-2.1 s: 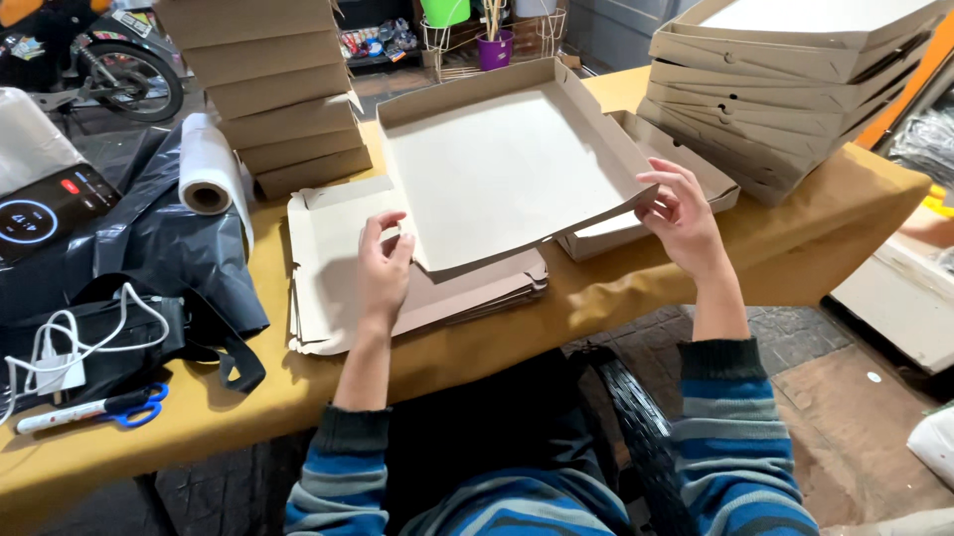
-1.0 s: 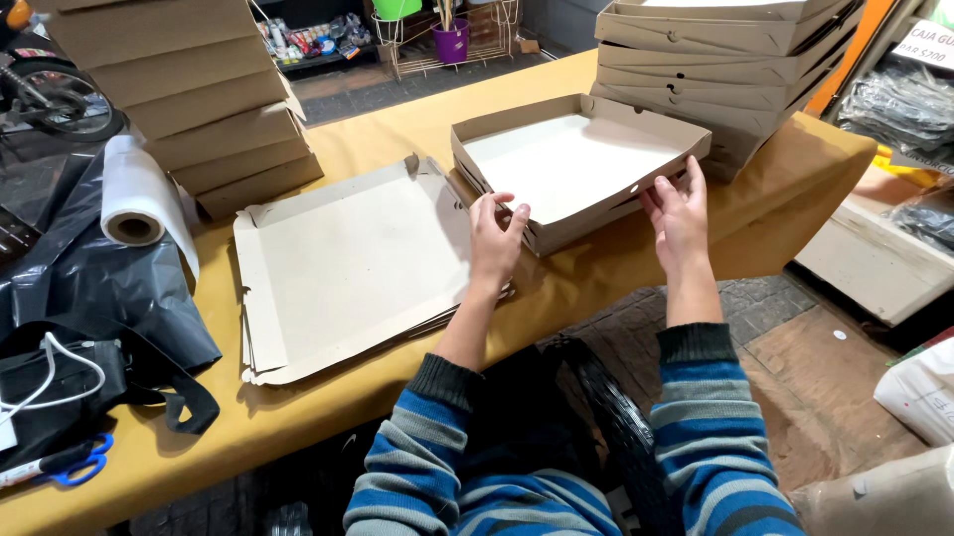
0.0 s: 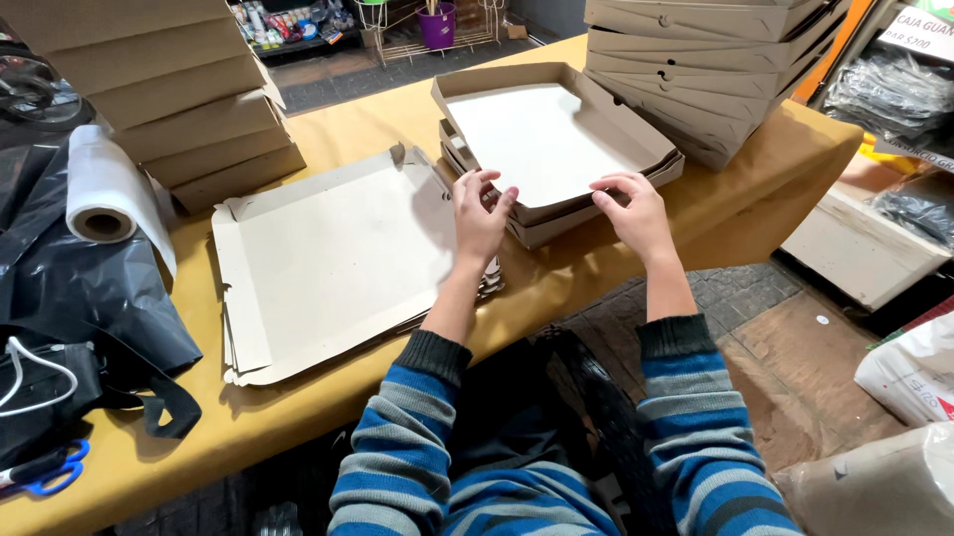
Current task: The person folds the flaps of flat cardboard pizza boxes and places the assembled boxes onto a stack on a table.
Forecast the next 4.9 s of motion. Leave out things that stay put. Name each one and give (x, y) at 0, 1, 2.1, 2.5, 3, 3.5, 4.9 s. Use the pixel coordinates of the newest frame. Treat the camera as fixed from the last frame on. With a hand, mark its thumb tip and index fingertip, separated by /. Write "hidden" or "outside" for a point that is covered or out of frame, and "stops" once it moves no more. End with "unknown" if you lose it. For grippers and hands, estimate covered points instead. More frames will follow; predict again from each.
folded cardboard pizza box tray: (549, 143) (551, 132) (575, 144) (564, 150) stops
left hand: (514, 188)/(495, 176) (513, 187)/(495, 183) (535, 214)/(501, 194) (540, 213)/(505, 192) (538, 223)/(518, 216) (527, 219)/(518, 214) (527, 221)/(522, 211)
right hand: (589, 195)/(591, 183) (594, 193)/(591, 181) (610, 168)/(604, 166) (606, 185)/(602, 178) (606, 183)/(609, 171) (594, 185)/(602, 173) (589, 187)/(595, 172)

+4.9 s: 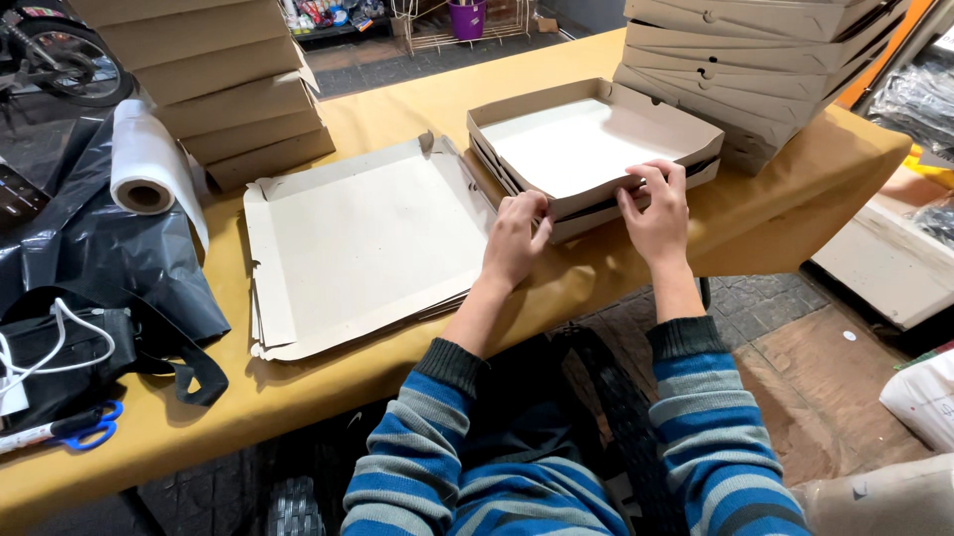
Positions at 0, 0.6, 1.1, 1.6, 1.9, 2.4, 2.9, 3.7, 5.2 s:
left hand: (553, 221)/(548, 211) (566, 223)/(549, 174) (563, 223)/(549, 187) (557, 225)/(548, 190) (558, 225)/(549, 189) (557, 227)/(549, 193) (553, 219)/(547, 182) (535, 220)/(540, 177) (531, 233)/(544, 211)
right hand: (620, 190)/(628, 174) (629, 189)/(640, 181) (624, 194)/(640, 185) (621, 197)/(631, 188) (624, 198)/(632, 188) (623, 198)/(630, 188) (614, 196)/(622, 182) (611, 193)/(622, 183) (559, 206)/(578, 194)

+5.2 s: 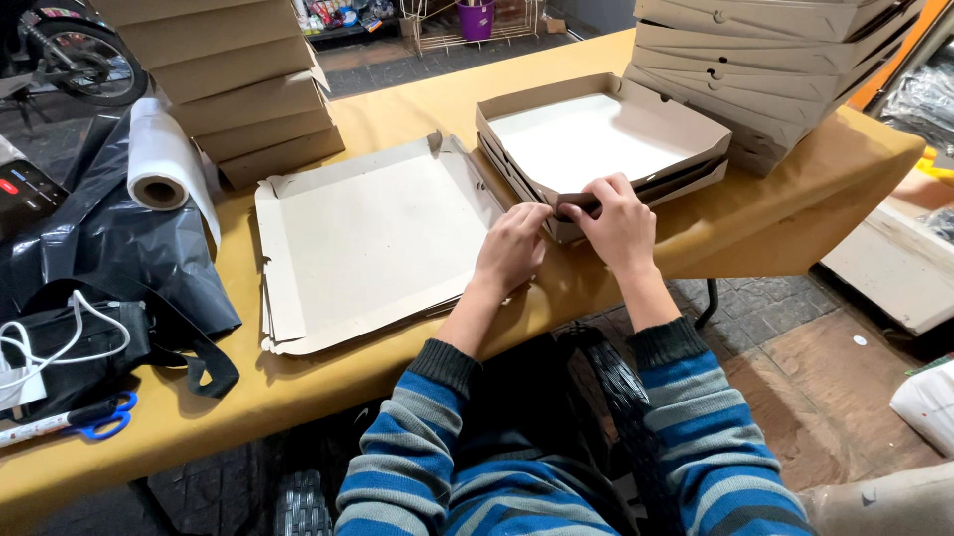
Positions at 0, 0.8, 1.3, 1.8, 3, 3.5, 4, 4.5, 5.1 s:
left hand: (538, 237)/(551, 214) (530, 252)/(540, 230) (458, 301)/(452, 281) (433, 295)/(435, 290) (406, 286)/(414, 284) (389, 279)/(404, 273) (403, 286)/(418, 283) (406, 298)/(421, 291) (393, 315)/(407, 305)
right hand: (567, 210)/(585, 198) (570, 199)/(582, 184) (507, 247)/(505, 236) (526, 249)/(516, 246) (529, 248)/(518, 242) (524, 259)/(515, 240) (508, 251)/(511, 248) (505, 263)/(507, 259) (510, 259)/(507, 246)

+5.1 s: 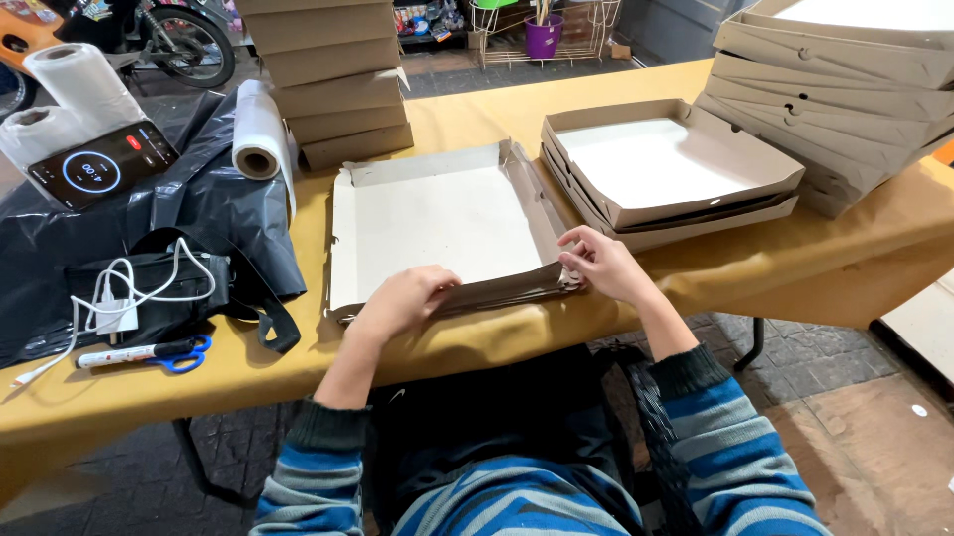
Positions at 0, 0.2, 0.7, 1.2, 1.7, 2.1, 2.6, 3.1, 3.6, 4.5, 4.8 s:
cardboard pizza box with flaps: (441, 228) (440, 226) (439, 227) (437, 227) (434, 223) (418, 229) (412, 223) (415, 221) (412, 219) (411, 227) (417, 228)
left hand: (445, 295)/(459, 288) (392, 307)/(415, 297) (350, 308)/(356, 302) (417, 322)/(420, 319) (500, 321)/(489, 314) (487, 330)/(492, 320) (483, 304)/(488, 294) (478, 309)/(484, 289) (456, 299)/(458, 293) (480, 297)/(485, 291) (463, 298)/(470, 289)
right hand: (562, 258)/(560, 246) (563, 258)/(560, 246) (555, 263)/(548, 252) (560, 252)/(561, 235) (533, 278)/(526, 245) (515, 299)/(506, 266) (501, 307)/(487, 279) (498, 299)/(490, 293) (490, 298)/(491, 286) (495, 291)/(493, 273) (508, 285)/(508, 278)

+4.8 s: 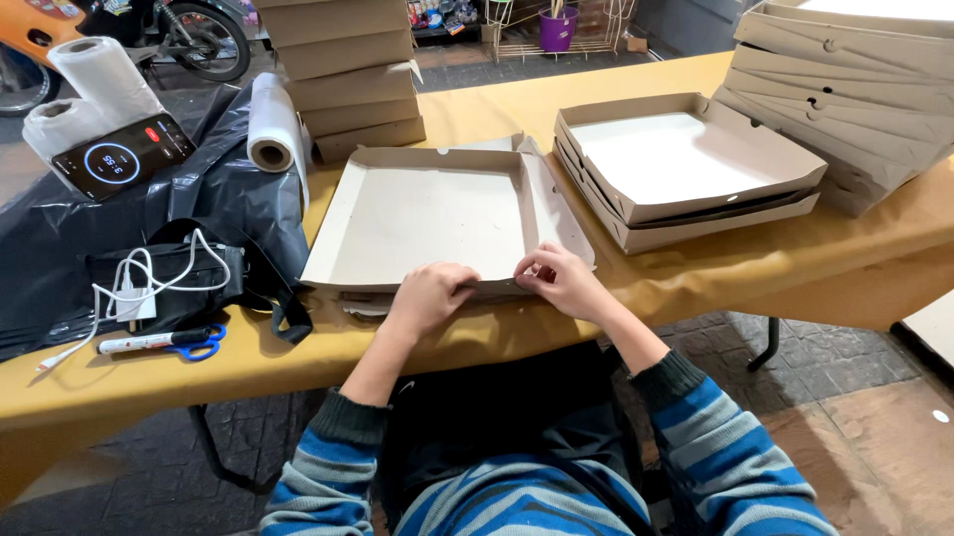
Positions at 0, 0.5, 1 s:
cardboard pizza box with flaps: (426, 222) (456, 223) (460, 220)
left hand: (472, 292)/(479, 283) (394, 307)/(408, 296) (374, 303)/(388, 301)
right hand: (517, 279)/(517, 272) (568, 244)/(570, 236) (577, 237)/(585, 222)

